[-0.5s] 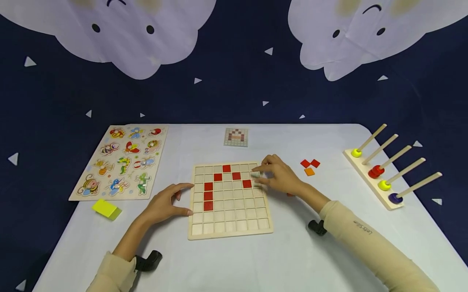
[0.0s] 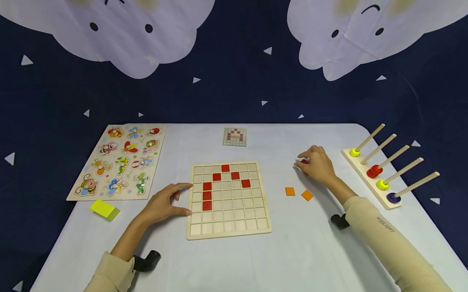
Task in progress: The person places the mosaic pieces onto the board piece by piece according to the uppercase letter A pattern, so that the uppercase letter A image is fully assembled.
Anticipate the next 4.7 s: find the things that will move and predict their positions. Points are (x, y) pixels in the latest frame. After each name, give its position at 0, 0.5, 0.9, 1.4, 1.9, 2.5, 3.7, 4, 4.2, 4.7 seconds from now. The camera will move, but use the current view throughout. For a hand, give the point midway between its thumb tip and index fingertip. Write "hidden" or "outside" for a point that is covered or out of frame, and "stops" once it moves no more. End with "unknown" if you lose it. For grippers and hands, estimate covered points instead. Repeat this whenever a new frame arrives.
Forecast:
red square mosaic tile: (304, 162) (304, 162) (304, 163) (290, 167) (271, 178) (251, 189) (247, 192) stops
right hand: (298, 160) (306, 163) (306, 163) (292, 169) (272, 181) (252, 191) (270, 175) (296, 163) (309, 161) (316, 163)

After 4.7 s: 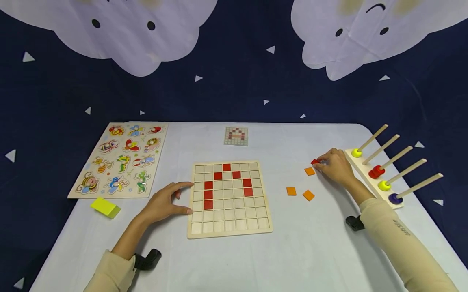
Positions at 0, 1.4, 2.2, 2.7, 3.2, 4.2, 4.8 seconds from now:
red square mosaic tile: (315, 161) (283, 178) (256, 199) (249, 202) stops
orange square mosaic tile: (291, 191) (291, 191) (291, 191) (291, 191) (290, 191) (289, 190) (256, 188)
right hand: (318, 163) (285, 180) (257, 201) (250, 204) (260, 194) (291, 192) (256, 189)

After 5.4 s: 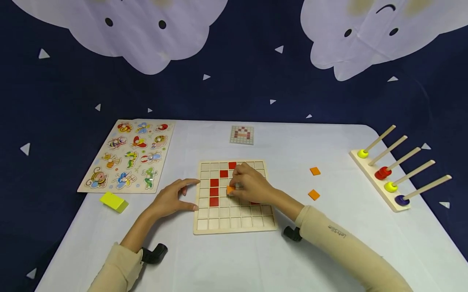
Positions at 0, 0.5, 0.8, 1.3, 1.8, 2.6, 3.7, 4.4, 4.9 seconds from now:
orange square mosaic tile: (314, 195) (314, 195) (314, 195) (314, 195) (314, 195) (311, 194) (244, 189) (234, 191) (234, 191)
right hand: (230, 192) (225, 194) (224, 194) (254, 188) (304, 192) (312, 196) (245, 191) (234, 193) (260, 178)

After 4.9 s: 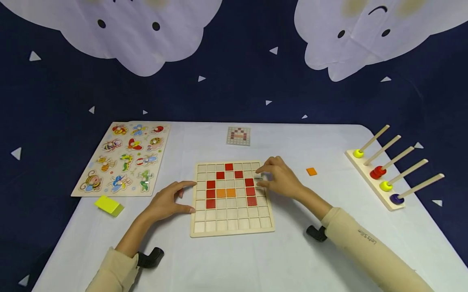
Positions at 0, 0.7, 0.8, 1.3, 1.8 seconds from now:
orange square mosaic tile: (312, 171) (311, 171) (311, 172) (300, 177) (263, 182)
right hand: (257, 179) (314, 173) (314, 172) (303, 180) (267, 184)

